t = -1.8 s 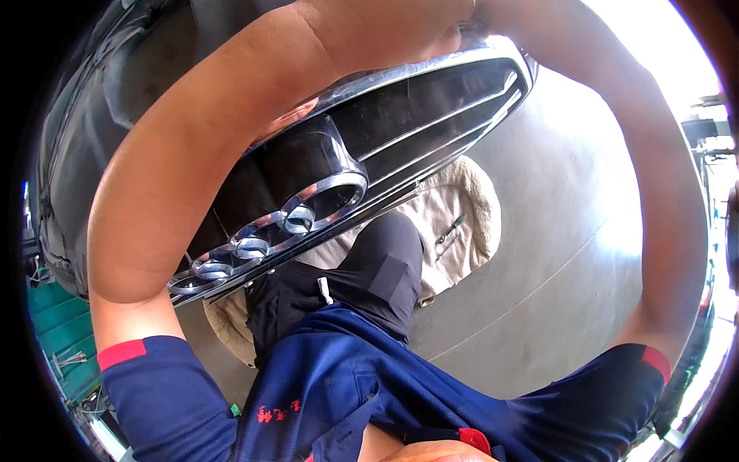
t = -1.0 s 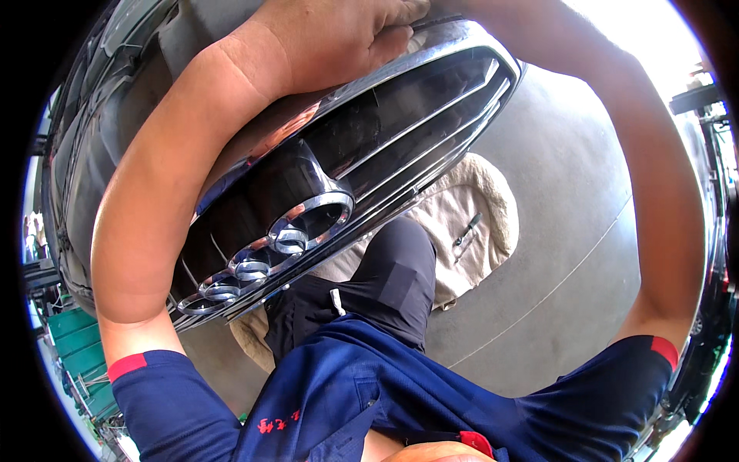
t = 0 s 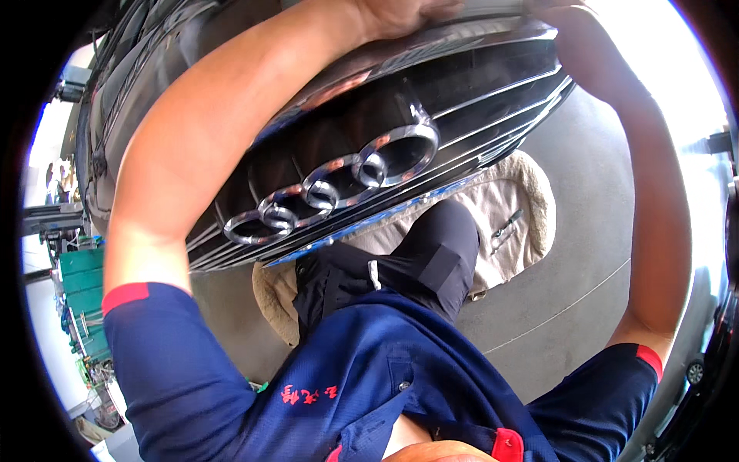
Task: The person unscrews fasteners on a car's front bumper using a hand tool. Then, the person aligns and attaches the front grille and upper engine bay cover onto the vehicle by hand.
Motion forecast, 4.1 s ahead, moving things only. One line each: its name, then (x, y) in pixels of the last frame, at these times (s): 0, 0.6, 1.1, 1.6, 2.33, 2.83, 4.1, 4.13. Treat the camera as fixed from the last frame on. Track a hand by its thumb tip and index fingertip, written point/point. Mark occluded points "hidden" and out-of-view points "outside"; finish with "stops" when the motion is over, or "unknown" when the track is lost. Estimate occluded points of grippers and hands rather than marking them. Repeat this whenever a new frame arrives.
left hand: outside outside/(299, 20) outside outside (71, 286)/(81, 287) (62, 274)/(79, 286) (131, 203)/(131, 221) (132, 200)/(133, 218)
right hand: (554, 43)/(533, 23) (532, 8)/outside unknown

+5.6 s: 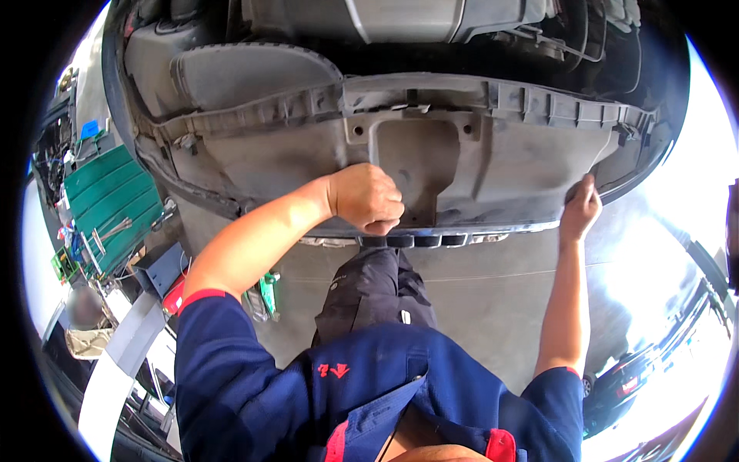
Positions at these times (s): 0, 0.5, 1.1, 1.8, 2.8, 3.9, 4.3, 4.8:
small black plastic clip: hidden hidden hidden (313, 233) (310, 227) (372, 417) (372, 432) (354, 273)
left hand: (391, 217)/(380, 210) (388, 220)/(380, 213) (404, 221)/(393, 214) (296, 323)/(296, 322) (322, 300)/(324, 301) (361, 354)/(370, 362) (381, 350)/(380, 359) (396, 241)/(381, 241)
right hand: (582, 178)/(572, 197) (421, 212)/(438, 207) (423, 187)/(436, 180) (379, 290)/(386, 289) (326, 217)/(332, 214) (373, 382)/(376, 371) (391, 370)/(393, 364) (407, 206)/(415, 196)

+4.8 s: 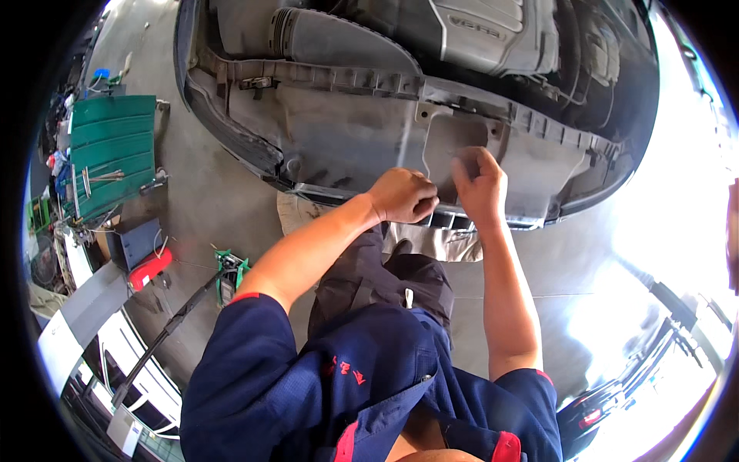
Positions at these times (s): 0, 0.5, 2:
small black plastic clip: (464, 158) (420, 99) hidden
left hand: (434, 198)/(422, 198) (437, 182)/(434, 177) (445, 185)/(438, 178)
right hand: (457, 163)/(462, 158) (435, 121)/(437, 115) (430, 116)/(439, 134)

